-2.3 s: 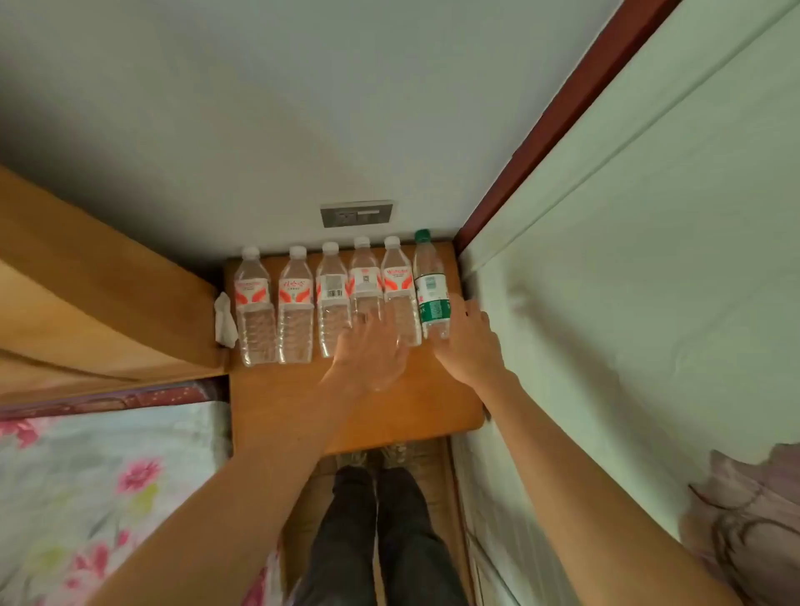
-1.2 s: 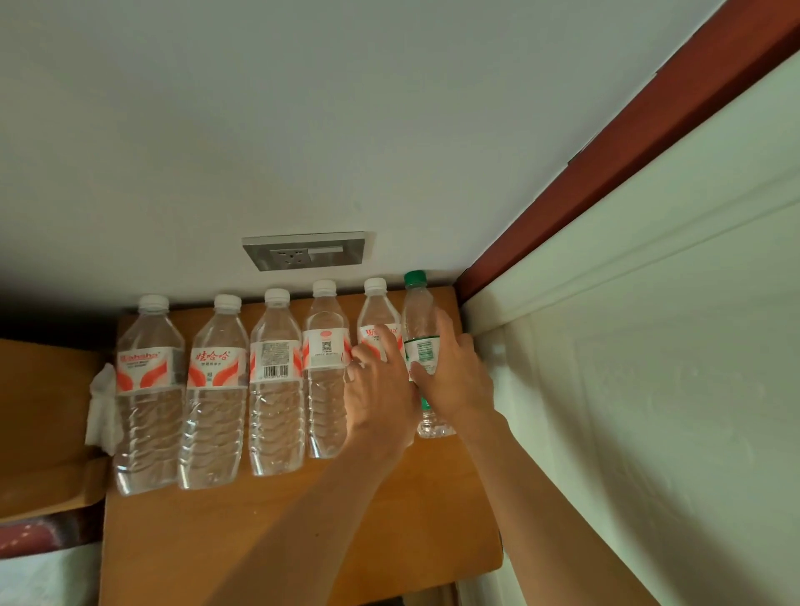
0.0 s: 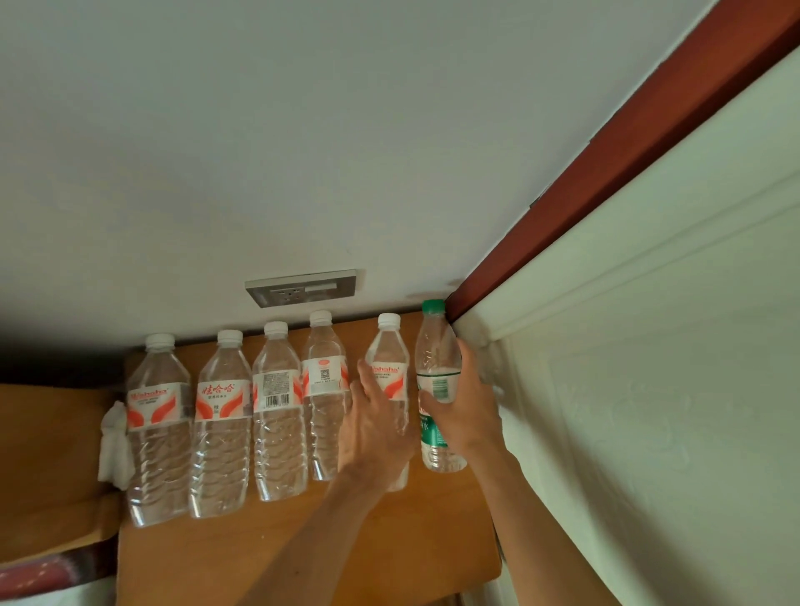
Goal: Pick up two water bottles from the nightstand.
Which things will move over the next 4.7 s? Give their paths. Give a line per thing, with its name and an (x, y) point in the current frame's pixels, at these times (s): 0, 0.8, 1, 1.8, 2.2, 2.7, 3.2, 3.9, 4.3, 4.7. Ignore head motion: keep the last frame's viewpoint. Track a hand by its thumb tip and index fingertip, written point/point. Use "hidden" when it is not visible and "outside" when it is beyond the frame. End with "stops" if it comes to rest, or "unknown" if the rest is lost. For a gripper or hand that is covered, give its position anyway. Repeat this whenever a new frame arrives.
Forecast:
clear water bottle with white cap and red label: (389, 397) (273, 426) (209, 433) hidden hidden hidden hidden hidden hidden hidden
clear water bottle with green cap and green label: (439, 387) (446, 409) (432, 419) hidden hidden hidden hidden hidden hidden hidden
left hand: (426, 413)/(363, 352) (339, 479)/(207, 321) (298, 512)/(147, 314) unknown
right hand: (407, 386)/(454, 337) (385, 420)/(491, 289) (350, 450)/(486, 255) unknown

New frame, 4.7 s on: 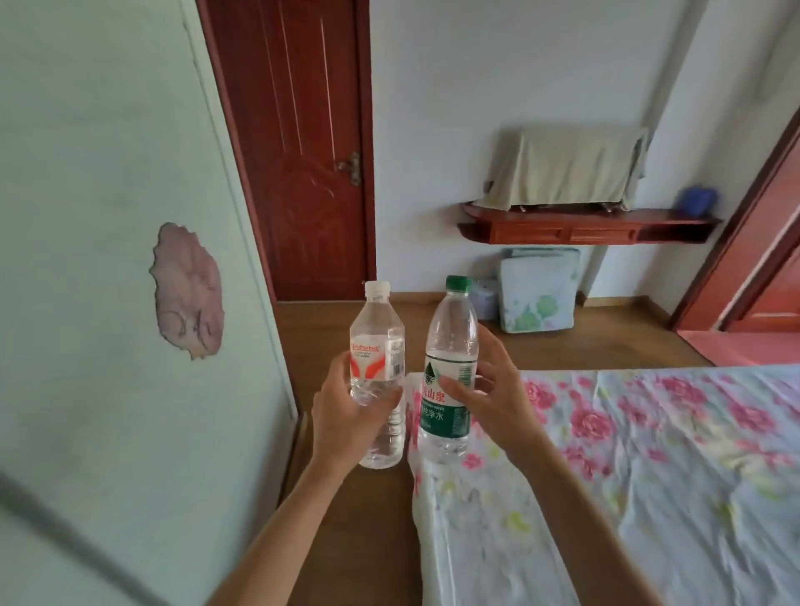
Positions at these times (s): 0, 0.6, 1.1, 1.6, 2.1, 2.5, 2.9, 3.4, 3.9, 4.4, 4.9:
clear water bottle with white cap and red label: (378, 375) (311, 293) (313, 260) (340, 214) (347, 201) (348, 183) (357, 172) (392, 170) (442, 161) (487, 161) (536, 167)
clear water bottle with green cap and green label: (450, 370) (360, 285) (353, 251) (371, 212) (374, 200) (373, 186) (377, 175) (411, 171) (460, 163) (504, 169) (551, 168)
left hand: (405, 383)/(370, 355) (329, 296)/(303, 279) (328, 262)/(305, 248) (353, 216)/(335, 205) (358, 203)/(341, 193) (358, 186)/(344, 176) (365, 176)/(354, 166) (399, 172)/(390, 164) (448, 164)/(440, 155) (491, 163)/(489, 155) (539, 169)/(540, 161)
right hand: (441, 382)/(463, 324) (356, 291)/(372, 252) (348, 256)/(363, 226) (367, 215)/(378, 192) (372, 203)/(381, 184) (370, 188)/(381, 173) (374, 176)/(385, 161) (408, 172)/(420, 160) (457, 164)/(469, 152) (499, 168)/(516, 160) (548, 169)/(566, 158)

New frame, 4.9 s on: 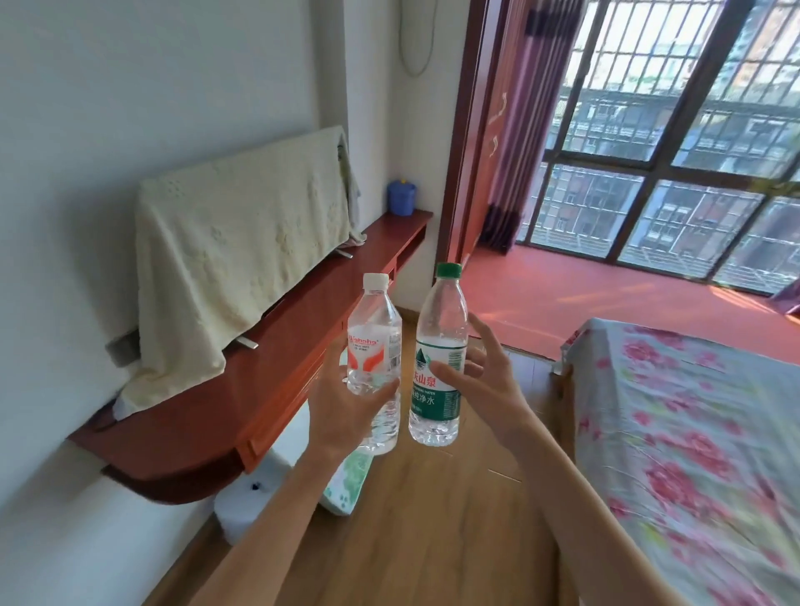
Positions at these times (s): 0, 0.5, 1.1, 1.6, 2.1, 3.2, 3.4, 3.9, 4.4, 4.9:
clear water bottle with white cap and red label: (374, 364) (467, 300) (529, 251) (544, 224) (540, 190) (503, 164) (487, 167) (459, 163) (444, 163) (442, 194)
clear water bottle with green cap and green label: (440, 356) (521, 298) (581, 244) (580, 226) (567, 198) (518, 169) (502, 168) (474, 164) (456, 165) (450, 190)
left hand: (406, 377)/(360, 333) (496, 305)/(454, 276) (547, 259)/(518, 236) (558, 232)/(537, 209) (554, 194)/(536, 182) (513, 168)/(498, 156) (499, 168)/(479, 161) (469, 164)/(451, 157) (454, 165)/(436, 161) (451, 196)/(437, 194)
right hand: (434, 367)/(460, 311) (515, 303)/(543, 264) (576, 250)/(598, 219) (576, 229)/(593, 206) (563, 201)/(579, 182) (518, 172)/(521, 157) (502, 171)/(504, 157) (473, 166)/(473, 154) (455, 171)/(453, 154) (453, 196)/(444, 183)

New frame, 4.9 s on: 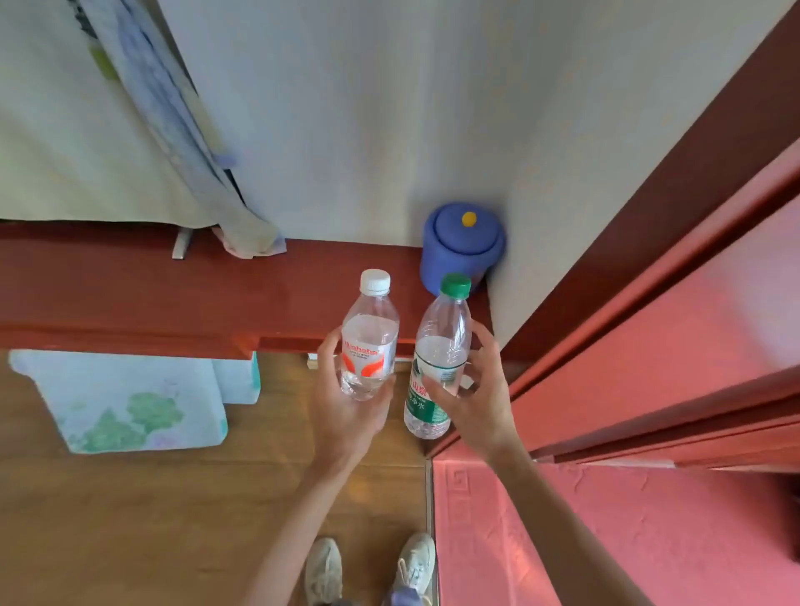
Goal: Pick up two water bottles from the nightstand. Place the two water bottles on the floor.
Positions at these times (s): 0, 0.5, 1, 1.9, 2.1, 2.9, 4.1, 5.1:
clear water bottle with white cap and red label: (369, 344) (356, 406) (357, 428) (382, 399) (385, 397) (392, 399) stops
clear water bottle with green cap and green label: (439, 360) (388, 403) (381, 432) (404, 410) (406, 411) (410, 407) (400, 413) (400, 413)
left hand: (401, 375)/(350, 330) (379, 428)/(348, 397) (375, 442)/(353, 420) (394, 408)/(377, 395) (396, 406)/(379, 395) (403, 406)/(386, 396) (389, 439)/(379, 428) (273, 498)/(261, 465)
right hand: (424, 383)/(461, 325) (395, 433)/(425, 384) (382, 442)/(405, 414) (402, 406)/(422, 396) (404, 406)/(423, 398) (407, 404)/(426, 397) (399, 438)/(415, 420) (313, 497)/(320, 452)

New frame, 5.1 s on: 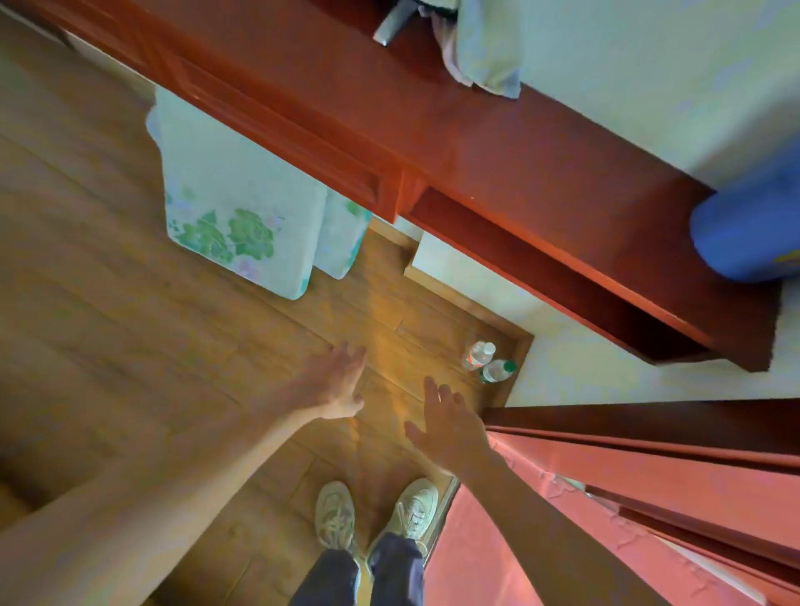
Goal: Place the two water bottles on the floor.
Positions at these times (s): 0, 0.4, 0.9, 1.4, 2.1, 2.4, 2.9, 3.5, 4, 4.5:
left hand: (364, 393)/(363, 351) (265, 401)/(250, 341) (13, 408)/outside outside outside outside outside outside outside outside
right hand: (406, 418)/(429, 373) (315, 408)/(342, 332) (91, 403)/(110, 292) outside outside outside outside outside outside outside

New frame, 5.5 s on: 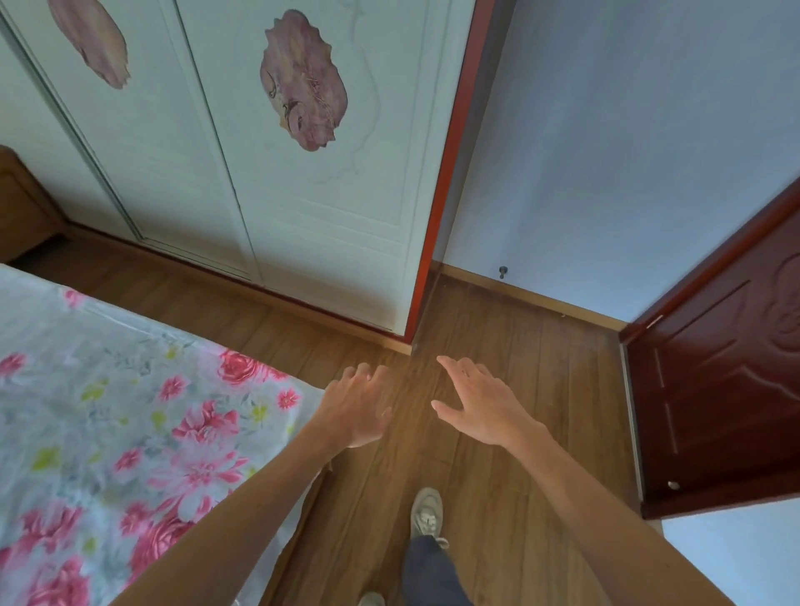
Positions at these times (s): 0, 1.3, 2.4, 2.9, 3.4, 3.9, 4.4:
left hand: (397, 403)/(389, 368) (378, 235)/(365, 220) (232, 182)/(211, 175) (187, 165)/(161, 160) (141, 157)/(114, 153) (57, 150)/(30, 148) (12, 139)/outside
right hand: (429, 397)/(437, 350) (413, 232)/(411, 211) (259, 166)/(248, 152) (202, 147)/(189, 137) (163, 147)/(150, 136) (84, 141)/(71, 131) (41, 131)/(27, 122)

